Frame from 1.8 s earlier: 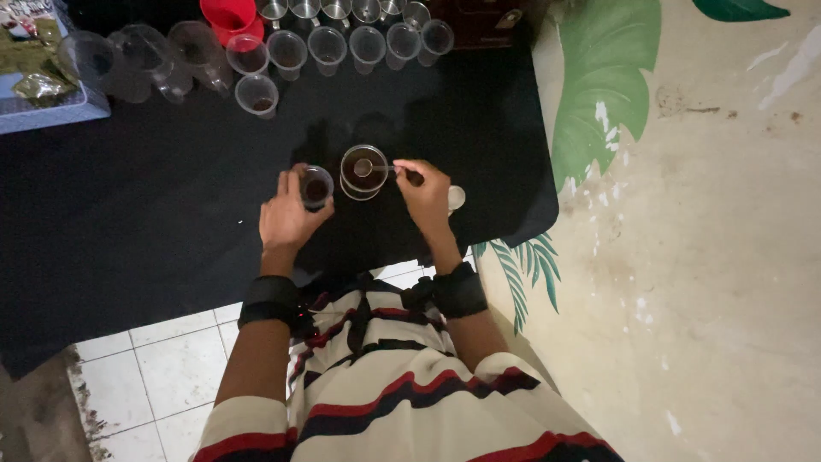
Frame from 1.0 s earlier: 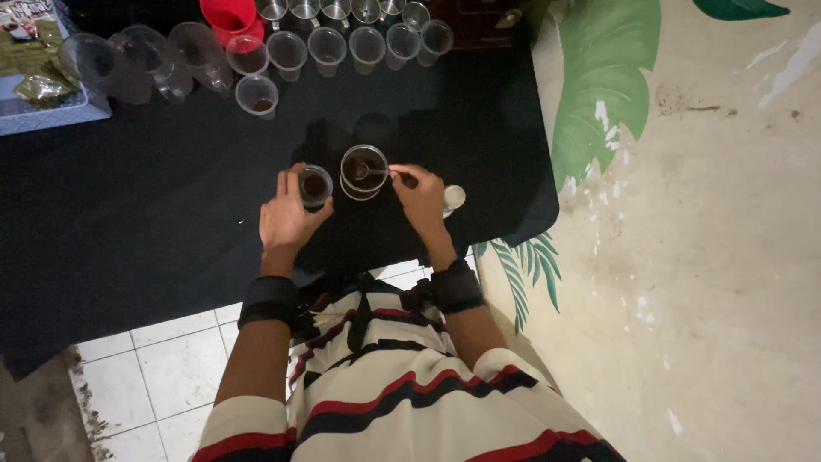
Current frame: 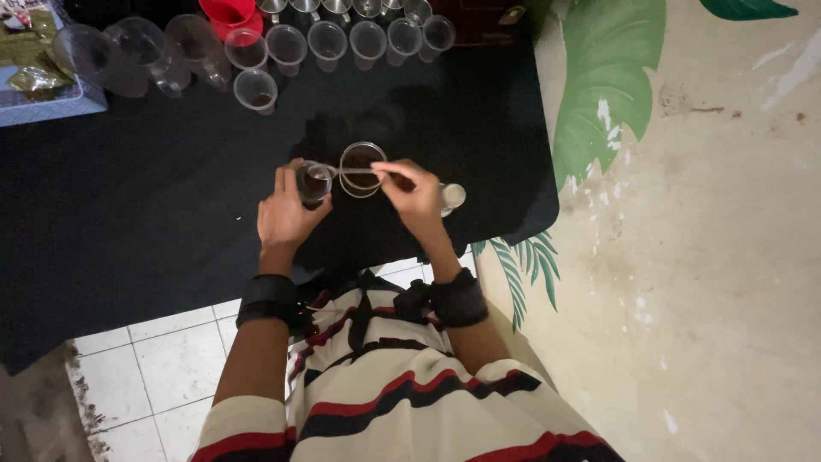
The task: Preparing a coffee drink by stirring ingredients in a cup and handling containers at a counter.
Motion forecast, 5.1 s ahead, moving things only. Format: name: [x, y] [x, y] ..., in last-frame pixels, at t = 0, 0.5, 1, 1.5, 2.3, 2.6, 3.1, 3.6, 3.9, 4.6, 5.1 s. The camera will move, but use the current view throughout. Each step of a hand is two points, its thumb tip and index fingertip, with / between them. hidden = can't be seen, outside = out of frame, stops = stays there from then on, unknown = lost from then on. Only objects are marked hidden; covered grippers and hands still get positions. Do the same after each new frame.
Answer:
metal spoon: [349, 171] [383, 168] [381, 172] [387, 165] [384, 161] [384, 172] [385, 172] [352, 172] [346, 172] [384, 172] [389, 169]
right hand: [379, 177]/[373, 167] [401, 170]/[398, 163] [395, 177]/[394, 168] [416, 167]/[413, 159] [409, 164]/[407, 157] [398, 173]/[396, 164] [403, 174]/[400, 167] [377, 177]/[372, 164] [375, 177]/[369, 166] [397, 176]/[393, 167] [408, 172]/[406, 166]

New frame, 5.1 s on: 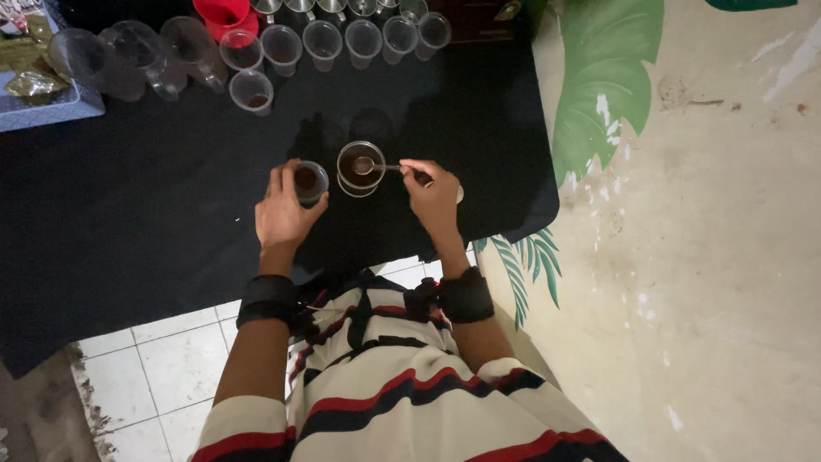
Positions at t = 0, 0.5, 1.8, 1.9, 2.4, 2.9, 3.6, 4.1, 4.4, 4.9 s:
metal spoon: [385, 167] [336, 173] [386, 172] [386, 170] [385, 177] stops
clear plastic cup with coffee: [309, 181] [309, 182] [306, 160] [306, 144] [300, 108] [305, 109] [302, 93] [297, 101] stops
stack of plastic cups: [459, 194] [459, 194] [459, 194] [459, 194] [459, 194] [459, 194] [459, 194] [438, 198] [471, 222] [430, 222]
left hand: [325, 197]/[296, 161] [326, 200]/[296, 161] [320, 176]/[294, 137] [321, 163]/[295, 122] [310, 126]/[288, 79] [316, 128]/[294, 79] [314, 128]/[293, 72] [326, 137]/[313, 66] [405, 219]/[394, 139] [419, 258]/[405, 183]
right hand: [404, 170]/[402, 163] [362, 178]/[355, 166] [383, 190]/[387, 160] [385, 191]/[390, 163] [385, 185]/[386, 160] [380, 180]/[380, 160] [424, 173]/[431, 146] [460, 183]/[467, 172] [522, 198]/[519, 188] [465, 198]/[479, 193]

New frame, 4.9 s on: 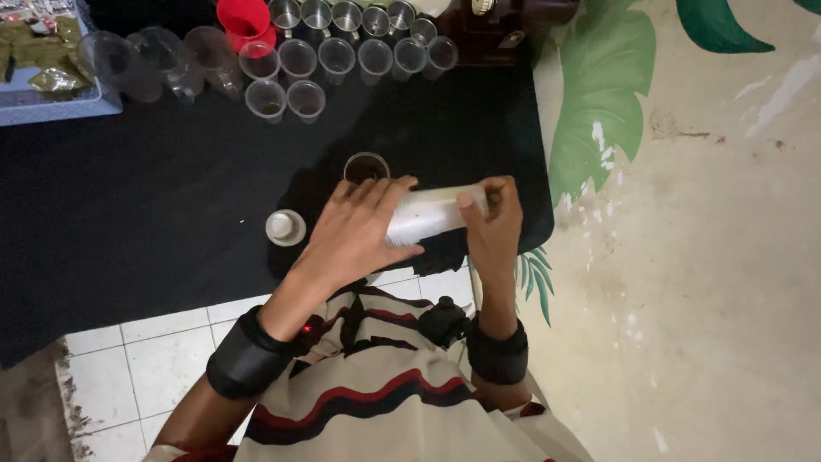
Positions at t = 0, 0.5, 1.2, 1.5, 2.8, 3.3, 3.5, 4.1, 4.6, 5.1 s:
stack of plastic cups: [430, 213] [428, 230] [436, 248] [439, 248] [438, 233] [439, 242] [445, 250] [463, 229] [460, 245] [449, 239]
clear plastic cup: hidden hidden hidden hidden hidden hidden hidden [512, 215] [564, 236] [503, 267]
left hand: [417, 250]/[407, 177] [415, 278]/[412, 196] [419, 296]/[420, 206] [421, 292]/[417, 202] [418, 275]/[419, 207] [416, 282]/[428, 222] [425, 290]/[440, 235] [445, 263]/[444, 193] [438, 289]/[456, 213] [425, 274]/[436, 189]
right hand: [464, 194]/[477, 191] [463, 220]/[472, 208] [478, 238]/[465, 210] [478, 238]/[469, 203] [461, 218]/[457, 196] [472, 243]/[468, 210] [476, 248]/[474, 216] [499, 198]/[514, 187] [620, 229]/[644, 192] [491, 254]/[491, 214]

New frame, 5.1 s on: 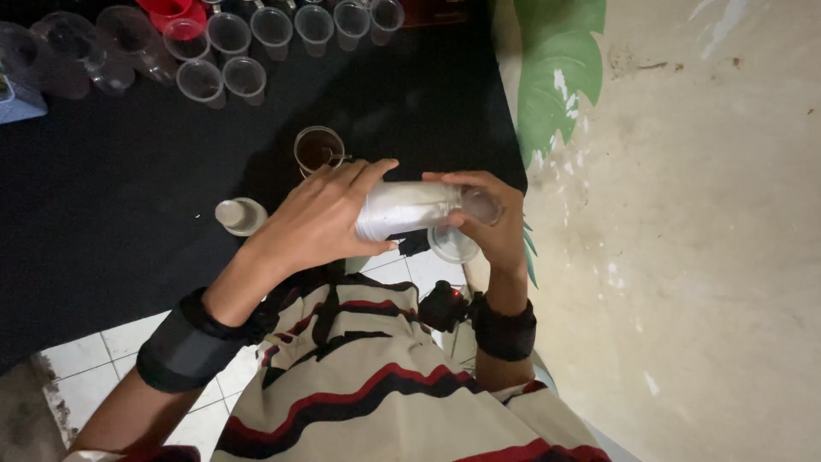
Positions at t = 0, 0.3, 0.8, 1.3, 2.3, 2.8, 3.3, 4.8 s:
metal spoon: [341, 158] [341, 158] [341, 158] [341, 158] [341, 158] [341, 158] [341, 158] [319, 165]
stack of plastic cups: [407, 209] [411, 208] [409, 185] [384, 171] [361, 163] [258, 166] stops
clear plastic cup: [462, 231] [463, 231] [456, 233] [454, 228] [426, 205] [342, 178] [252, 158] [262, 191]
left hand: [386, 248]/[388, 159] [396, 252]/[399, 166] [323, 141]/[364, 101] [323, 173]/[321, 83] [263, 221]/[249, 167] [317, 194]/[325, 155] [276, 175]/[232, 127] [283, 203]/[253, 166]
right hand: [447, 218]/[445, 179] [452, 219]/[452, 182] [495, 204]/[480, 166] [491, 197]/[482, 163] [401, 165]/[413, 139] [384, 135]/[364, 106] [365, 148]/[369, 136] [336, 168]/[346, 172]

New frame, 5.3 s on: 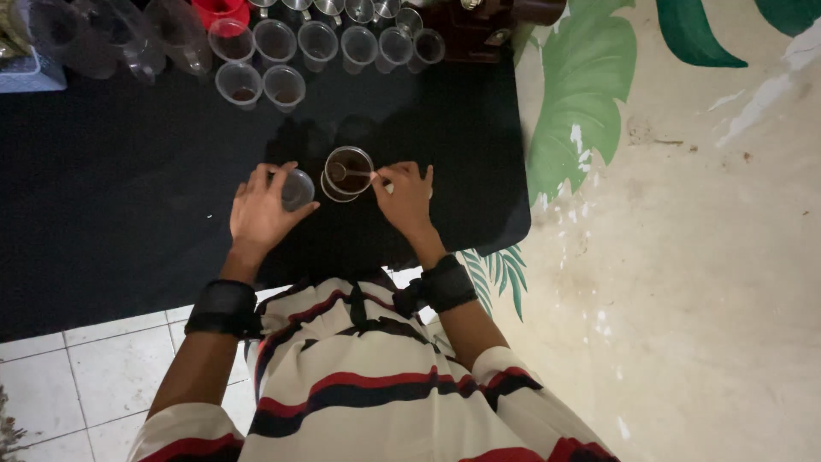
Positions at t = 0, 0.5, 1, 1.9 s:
metal spoon: [357, 173] [369, 165] [337, 180] [361, 166]
right hand: [375, 177]/[378, 178] [399, 173]/[397, 181] [375, 185]/[370, 184] [375, 170]/[378, 175]

